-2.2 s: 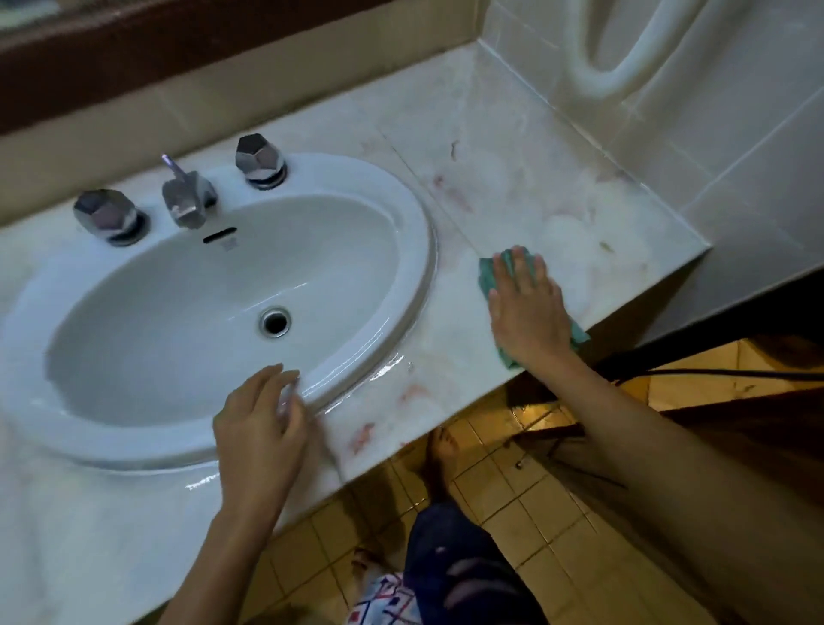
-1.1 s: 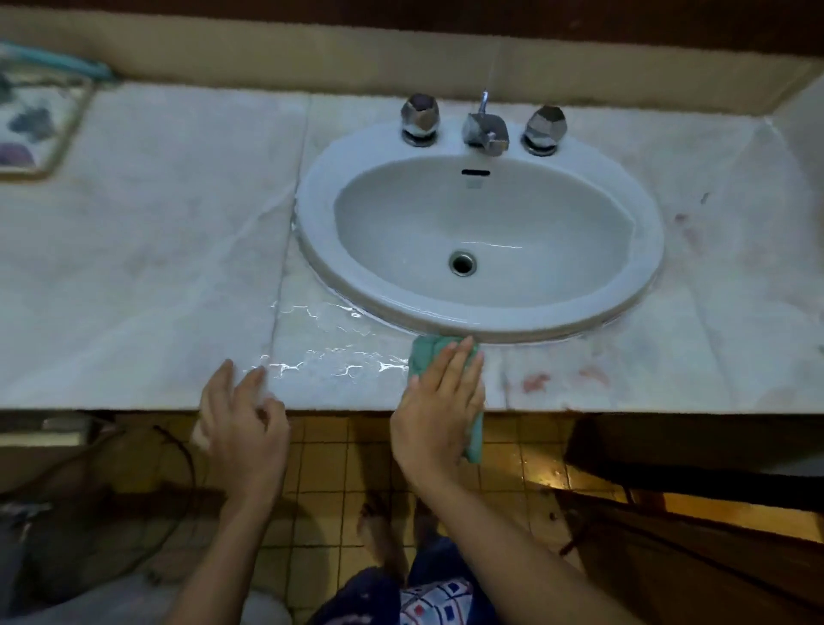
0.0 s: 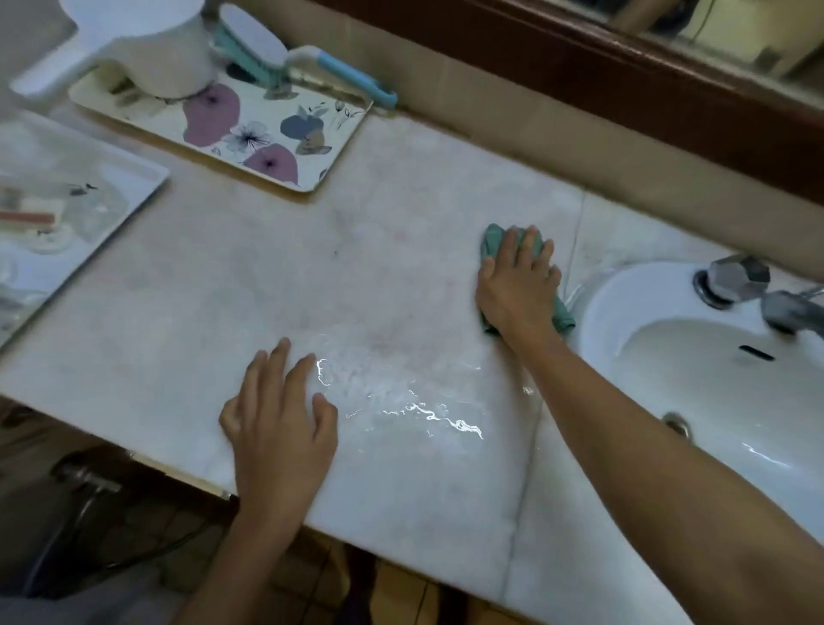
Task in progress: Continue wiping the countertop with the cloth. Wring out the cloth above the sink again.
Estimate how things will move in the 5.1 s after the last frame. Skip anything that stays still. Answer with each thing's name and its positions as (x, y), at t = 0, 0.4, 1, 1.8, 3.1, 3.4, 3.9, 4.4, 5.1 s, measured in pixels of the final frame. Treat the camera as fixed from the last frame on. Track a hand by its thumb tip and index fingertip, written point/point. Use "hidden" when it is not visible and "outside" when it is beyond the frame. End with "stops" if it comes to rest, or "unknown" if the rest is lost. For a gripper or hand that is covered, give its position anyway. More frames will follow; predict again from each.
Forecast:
green cloth: (519, 283) (521, 351) (444, 368) (631, 596) outside outside outside outside outside
left hand: (315, 400)/(308, 365) (317, 401)/(308, 364) (229, 395)/(222, 360) (468, 445)/(478, 427) outside outside outside outside outside
right hand: (490, 264)/(516, 236) (490, 328)/(498, 291) (403, 367)/(398, 319) (590, 561)/(601, 501) outside outside outside outside outside

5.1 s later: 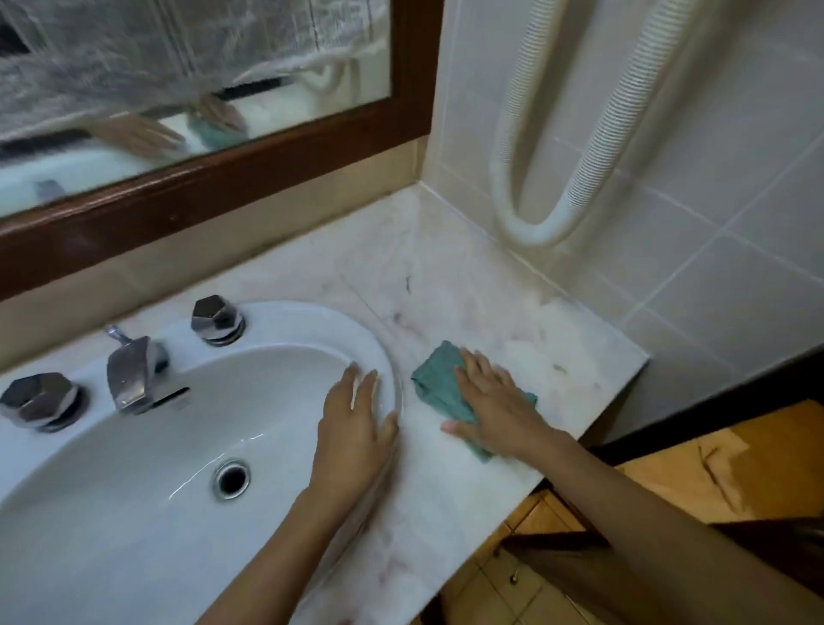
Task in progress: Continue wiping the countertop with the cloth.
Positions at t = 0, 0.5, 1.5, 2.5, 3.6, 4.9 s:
green cloth: (463, 393) (473, 277) (453, 280) (466, 446) outside outside
left hand: (393, 411)/(372, 372) (398, 388)/(369, 354) (398, 386)/(372, 352) (367, 438)/(359, 408) outside outside
right hand: (442, 416)/(454, 363) (445, 271)/(449, 251) (425, 272)/(430, 254) (437, 462)/(427, 419) outside outside

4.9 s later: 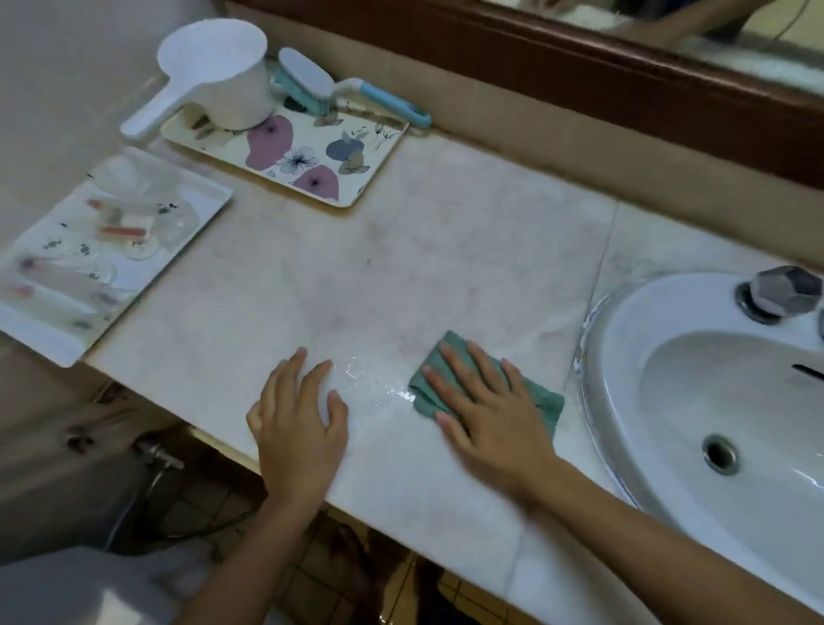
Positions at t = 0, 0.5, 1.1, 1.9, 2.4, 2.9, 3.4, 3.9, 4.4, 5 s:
green cloth: (484, 397) (401, 352) (377, 273) (360, 434) (447, 333) (567, 220) (558, 425) (519, 522) (528, 459) (563, 270)
left hand: (332, 395)/(323, 365) (309, 388)/(322, 370) (202, 342)/(210, 323) (209, 347)/(215, 325) (344, 298)/(357, 278) (368, 280)/(368, 264) (366, 285)/(366, 267) (402, 364)/(408, 343) (428, 419)/(431, 389) (428, 422)/(428, 392)
right hand: (444, 413)/(433, 367) (355, 357)/(363, 317) (332, 266)/(347, 234) (320, 462)/(309, 411) (408, 330)/(418, 292) (534, 211)/(543, 189) (521, 432)/(524, 384) (473, 523)/(482, 466) (483, 457)/(496, 405) (529, 260)/(542, 236)

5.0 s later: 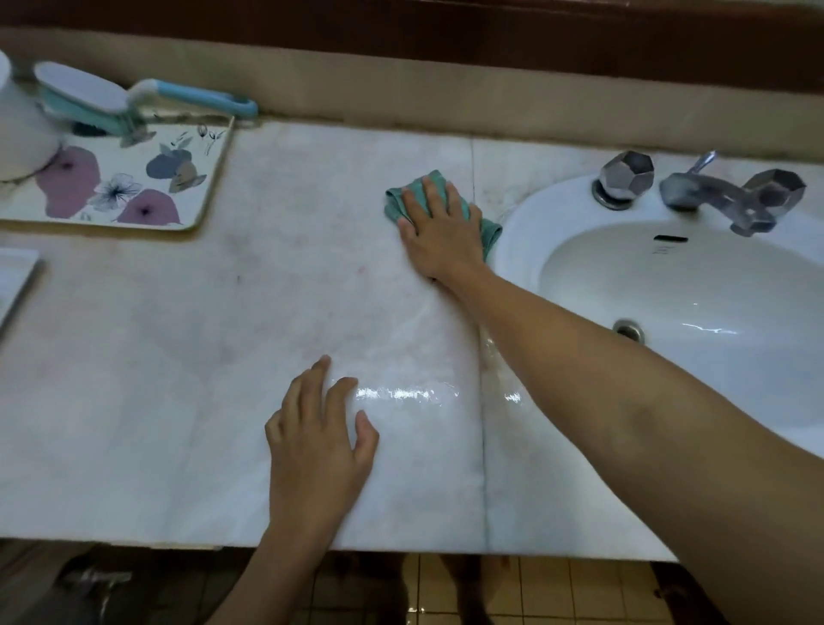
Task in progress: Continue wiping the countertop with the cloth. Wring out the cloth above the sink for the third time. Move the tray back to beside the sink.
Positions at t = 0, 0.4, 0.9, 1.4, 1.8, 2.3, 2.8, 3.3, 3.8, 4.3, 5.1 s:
green cloth: (442, 219) (513, 464) (585, 498) outside outside outside (812, 297) (808, 305) outside (554, 378) (139, 353)
left hand: (358, 418)/(350, 389) (362, 418)/(349, 386) (359, 418)/(350, 388) (633, 480)/(624, 438) (805, 383)/outside (812, 265)/(821, 255) (777, 338)/(803, 315) (801, 319)/(806, 323) (759, 346)/(794, 326) (427, 455)/(394, 409) (98, 487)/(86, 445)
right hand: (406, 220)/(411, 192) (465, 490)/(454, 431) (533, 508)/(523, 449) outside/(795, 460) outside outside (781, 294)/(779, 280) (786, 306)/(783, 300) (822, 374)/(793, 385) (539, 359)/(517, 363) (134, 401)/(152, 350)

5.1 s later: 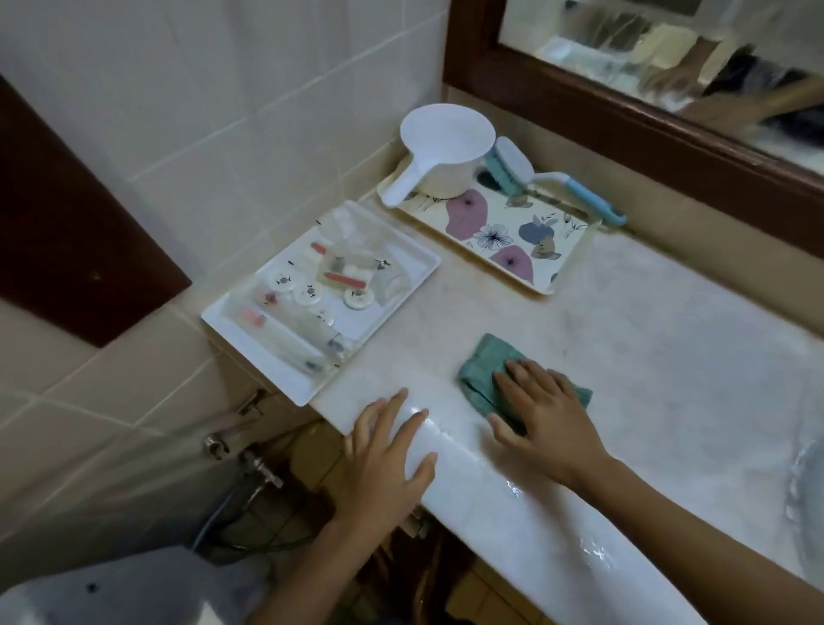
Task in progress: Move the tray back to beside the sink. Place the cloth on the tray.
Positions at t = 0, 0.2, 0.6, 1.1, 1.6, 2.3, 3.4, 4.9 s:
green cloth: (518, 387) (518, 406) stops
white tray of toiletries: (322, 299) (322, 299) (318, 300) (327, 327) (576, 486) outside outside outside
left hand: (433, 458)/(429, 419) (366, 410)/(367, 385) (247, 350)/(238, 344) (241, 366)/(245, 347) (416, 427)/(433, 410) outside outside outside
right hand: (491, 415)/(496, 376) (459, 332)/(456, 312) (376, 232)/(387, 220) (401, 272)/(415, 272) (706, 453)/(720, 446) outside outside outside

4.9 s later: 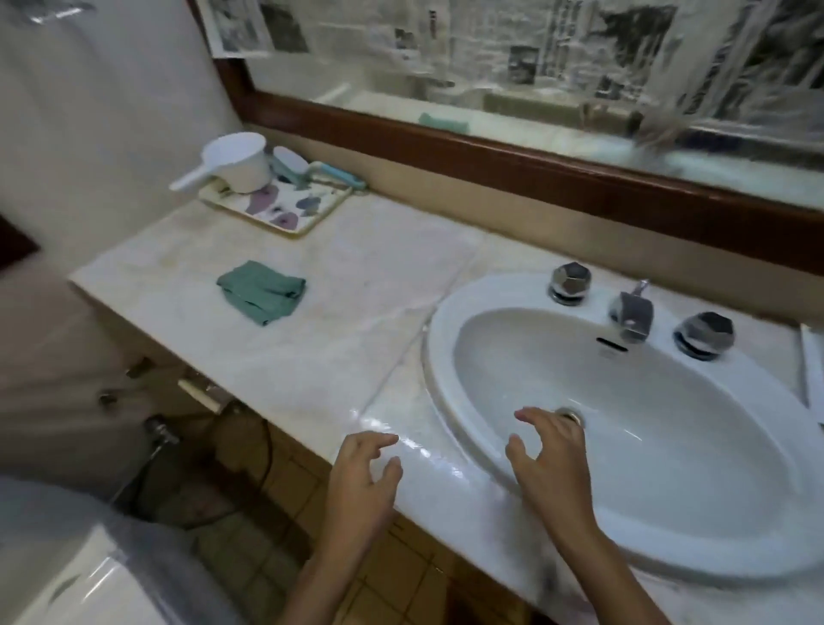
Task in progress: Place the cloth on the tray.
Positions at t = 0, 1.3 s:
left hand: (396, 460)/(405, 439) (204, 297)/(214, 287)
right hand: (515, 440)/(513, 416) (266, 270)/(267, 262)

